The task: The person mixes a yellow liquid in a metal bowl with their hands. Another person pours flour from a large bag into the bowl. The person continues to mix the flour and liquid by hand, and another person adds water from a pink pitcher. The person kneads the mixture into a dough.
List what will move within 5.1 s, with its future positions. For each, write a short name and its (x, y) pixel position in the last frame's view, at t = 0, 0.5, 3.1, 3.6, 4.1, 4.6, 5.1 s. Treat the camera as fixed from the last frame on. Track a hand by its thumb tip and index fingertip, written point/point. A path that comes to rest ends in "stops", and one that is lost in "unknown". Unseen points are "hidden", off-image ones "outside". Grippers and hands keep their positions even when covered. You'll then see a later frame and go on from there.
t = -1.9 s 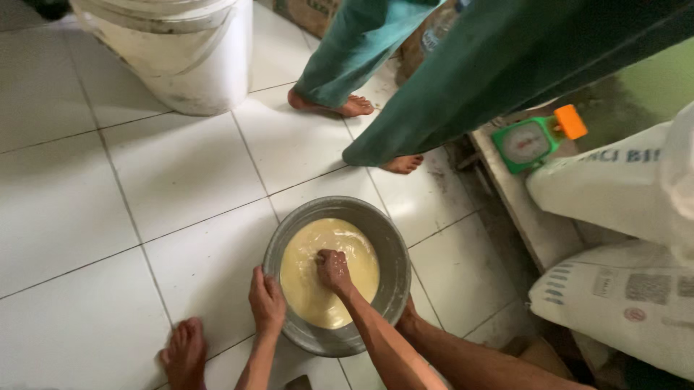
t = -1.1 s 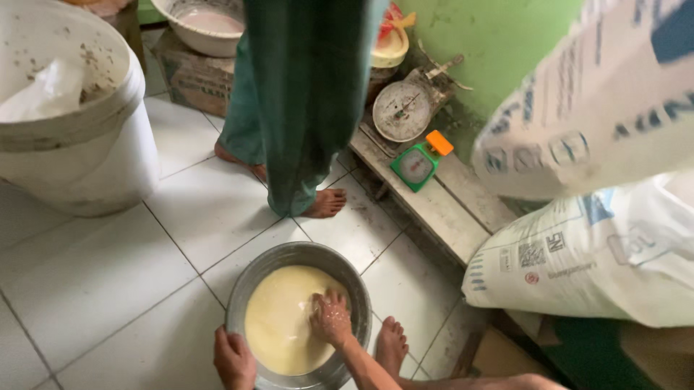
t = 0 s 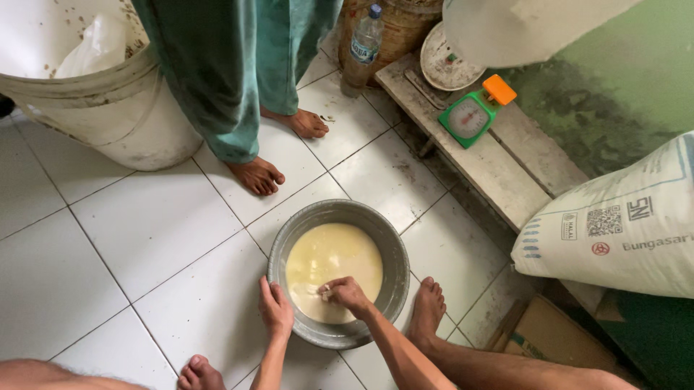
round gray mixing bowl: (338, 274) (335, 267) hidden (339, 274) (330, 270) (321, 265) (311, 260)
right hand: (324, 292)/(318, 291) (326, 292)/(332, 285) unknown

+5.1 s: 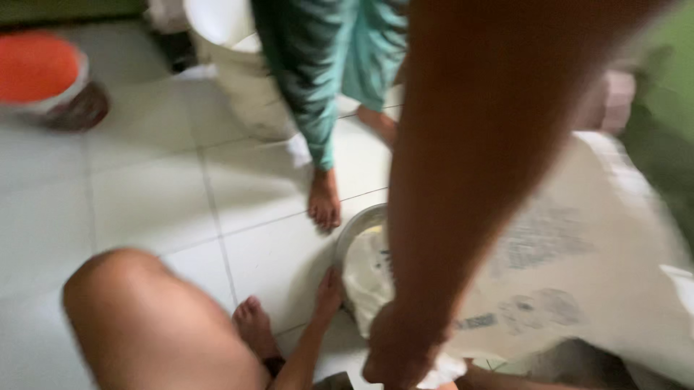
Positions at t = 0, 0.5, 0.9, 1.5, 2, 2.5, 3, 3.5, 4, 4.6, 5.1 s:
round gray mixing bowl: (363, 255) (401, 256) (411, 263) (407, 260) (408, 261) (408, 264) (390, 253) (380, 250) (389, 255) (396, 258) (390, 260)
left hand: (340, 261)/(334, 254) (359, 264)/(357, 259) (358, 262)/(354, 257) stops
right hand: (405, 354)/(392, 339) (406, 254)/(391, 249) (427, 265)/(412, 257) (436, 266)/(420, 255) (434, 261)/(418, 252) (443, 273)/(428, 263) (456, 279)/(440, 268) (454, 278)/(437, 268) (463, 286)/(451, 278) (426, 281)/(441, 268) (431, 284)/(451, 270)

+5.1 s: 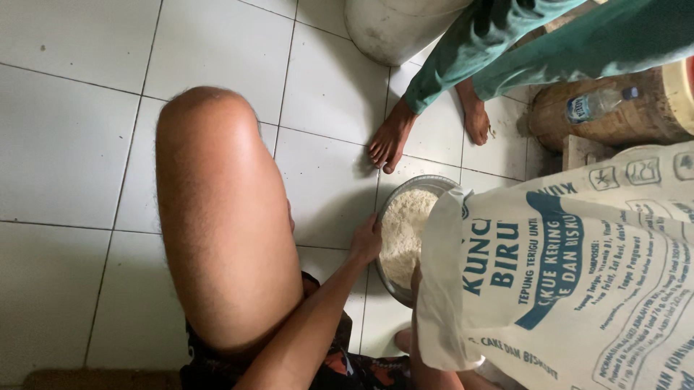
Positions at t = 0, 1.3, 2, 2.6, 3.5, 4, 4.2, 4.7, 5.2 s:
round gray mixing bowl: (410, 230) (410, 235) (422, 242) (423, 242) (401, 215) (417, 233) (413, 236) (420, 247) (404, 249)
left hand: (381, 217)/(378, 207) (381, 216)/(380, 209) (381, 217)/(382, 207) (380, 216)/(376, 204) (379, 215)/(374, 204) (380, 218)/(375, 205) (377, 218)/(373, 206) (370, 225)/(363, 213) (354, 215)/(352, 203)
right hand: (423, 267)/(444, 263) (393, 257)/(414, 246) (410, 252)/(423, 253) (384, 258)/(408, 249) (396, 260)/(421, 258) (394, 249)/(419, 243) (386, 244)/(412, 237) (378, 246)/(399, 236) (390, 255)/(394, 254)

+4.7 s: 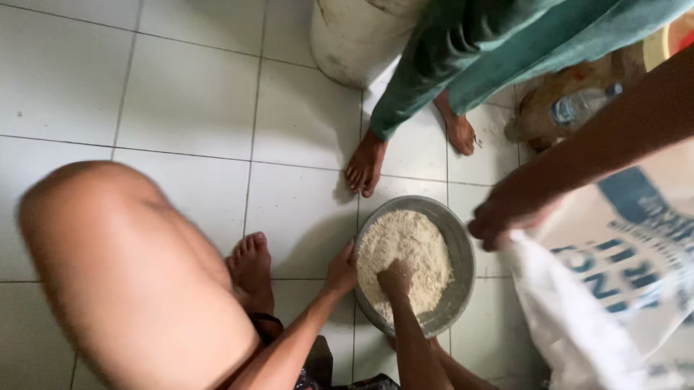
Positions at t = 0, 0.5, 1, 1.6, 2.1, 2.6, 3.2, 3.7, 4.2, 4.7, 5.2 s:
round gray mixing bowl: (413, 266) (398, 269) (394, 273) (392, 270) (393, 268) stops
left hand: (359, 248)/(353, 235) (342, 239)/(341, 226) (345, 246)/(340, 227) (346, 230)/(346, 211) (347, 229)/(347, 209) (350, 227)/(352, 208) (352, 227)/(353, 208) (348, 228)/(350, 208) (354, 228)/(352, 210) (350, 227)/(352, 208) (349, 225)/(352, 205)
right hand: (374, 266)/(396, 255) (387, 275)/(390, 274) (390, 246)/(405, 252) (394, 282)/(399, 272) (385, 283)/(386, 271) (383, 315)/(386, 307) (385, 288)/(398, 287) (362, 271)/(366, 266) (389, 291)/(395, 287) (389, 270)/(391, 266) (389, 313)/(392, 302)

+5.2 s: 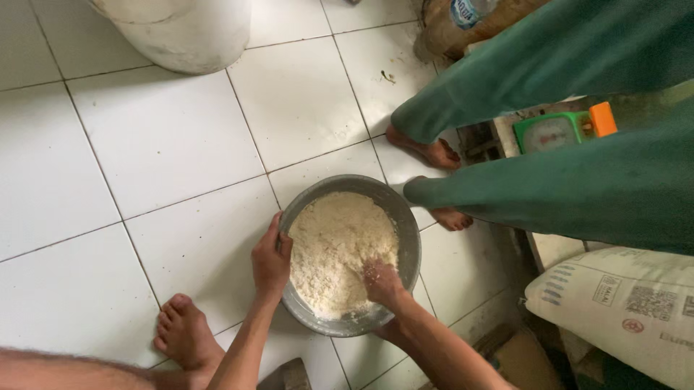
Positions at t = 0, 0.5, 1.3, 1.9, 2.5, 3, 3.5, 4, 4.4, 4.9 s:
right hand: (370, 283)/(369, 271) (350, 270)/(356, 249) (345, 265)/(349, 264) (332, 266)/(332, 261) (363, 288)/(363, 275) (337, 265)/(337, 259) (308, 272)/(311, 270) (312, 268)/(312, 251) (311, 280)/(308, 268) (325, 274)/(319, 259)

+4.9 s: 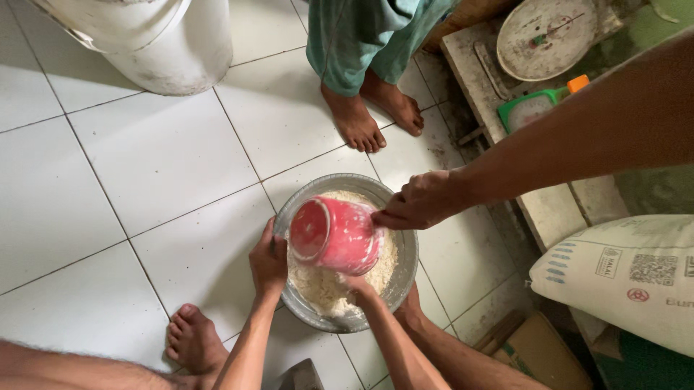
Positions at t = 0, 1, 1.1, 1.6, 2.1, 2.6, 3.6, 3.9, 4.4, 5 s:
round gray mixing bowl: (345, 255) (344, 254) (344, 255) (347, 255) (346, 257) (345, 254) (335, 272) (337, 275) (331, 272) (339, 269)
left hand: (277, 237)/(275, 216) (277, 237)/(270, 219) (277, 239)/(272, 221) (282, 240)/(273, 221) (283, 245)/(270, 226) (278, 239)/(271, 221) (264, 251)/(257, 231) (271, 254)/(260, 231) (281, 222)/(279, 200) (266, 249)/(259, 228)
right hand: (331, 277)/(324, 263) (334, 264)/(330, 247) (335, 266)/(330, 247) (341, 263)/(327, 238) (329, 263)/(327, 255) (347, 291)/(337, 268) (334, 277)/(335, 260) (336, 250)/(337, 238) (320, 256)/(317, 248) (347, 254)/(341, 244)

